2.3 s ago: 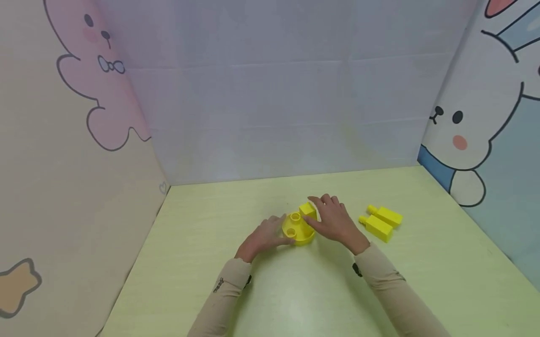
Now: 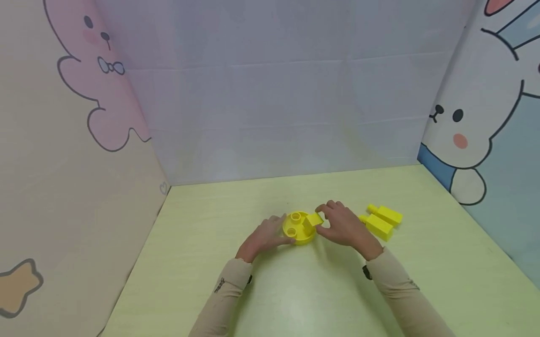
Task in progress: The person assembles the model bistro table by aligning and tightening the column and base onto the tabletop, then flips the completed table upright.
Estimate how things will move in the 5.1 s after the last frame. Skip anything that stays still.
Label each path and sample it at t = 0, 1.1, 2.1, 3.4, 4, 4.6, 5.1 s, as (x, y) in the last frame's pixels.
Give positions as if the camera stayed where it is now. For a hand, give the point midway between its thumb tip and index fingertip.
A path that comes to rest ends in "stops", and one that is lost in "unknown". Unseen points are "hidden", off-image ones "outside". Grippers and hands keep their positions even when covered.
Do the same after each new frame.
right hand: (315, 221) (306, 220) (308, 213) (315, 219) (317, 220) (376, 224) (379, 224)

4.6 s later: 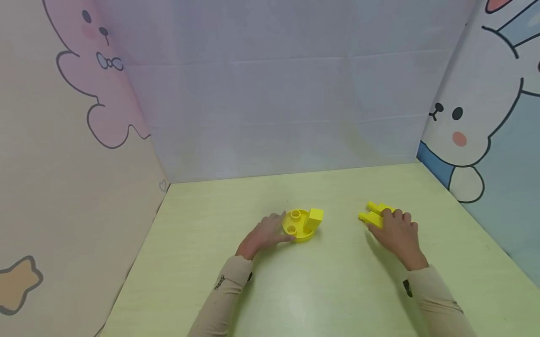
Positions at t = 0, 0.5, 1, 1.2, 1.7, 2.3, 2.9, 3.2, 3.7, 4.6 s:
yellow square leg with threaded tip: (371, 220) (371, 219) (342, 198) (325, 194) (302, 203) (299, 200) (297, 202) (293, 200) stops
right hand: (374, 222) (378, 221) (345, 197) (328, 192) (302, 198) (298, 196) (302, 203) (297, 205) (294, 201) (290, 199)

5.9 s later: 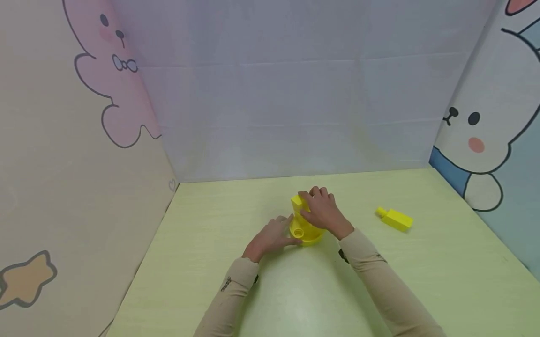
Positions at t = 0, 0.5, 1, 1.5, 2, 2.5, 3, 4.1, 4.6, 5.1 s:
right hand: (299, 202) (308, 204) (309, 205) (309, 213) (309, 214) (306, 214) (302, 212) (302, 208) (301, 203) (303, 202)

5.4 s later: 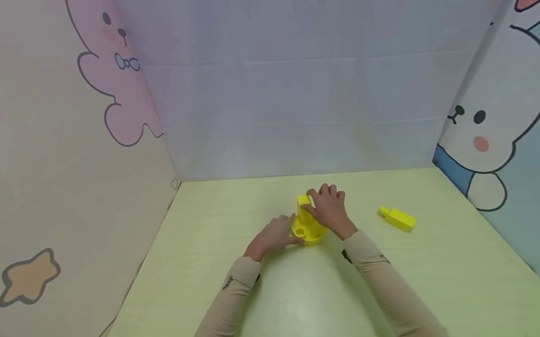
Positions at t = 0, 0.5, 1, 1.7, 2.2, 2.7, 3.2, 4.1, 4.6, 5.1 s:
yellow square leg with threaded tip: (399, 219) (399, 219) (400, 218) (391, 217) (346, 201) (310, 217) (303, 221) (294, 221) (295, 221) (300, 224)
right hand: (304, 201) (354, 201) (409, 221) (398, 217) (352, 200) (310, 214) (302, 219) (290, 216) (294, 217) (304, 216)

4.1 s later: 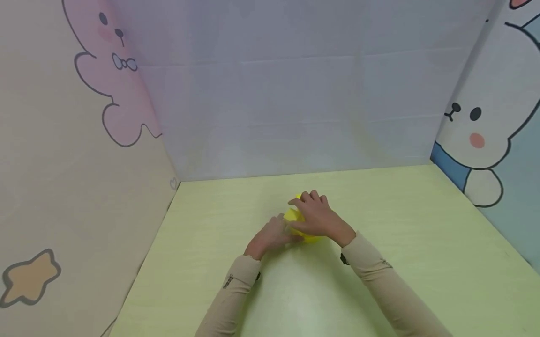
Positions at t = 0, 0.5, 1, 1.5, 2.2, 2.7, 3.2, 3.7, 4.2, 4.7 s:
yellow square leg with threaded tip: (293, 219) (293, 219) (299, 222) (299, 222) (301, 220) (303, 223) (303, 224) (299, 225) (296, 226) (293, 222)
right hand: (288, 214) (293, 215) (302, 215) (303, 214) (306, 218) (309, 222) (305, 224) (301, 226) (292, 225) (294, 221)

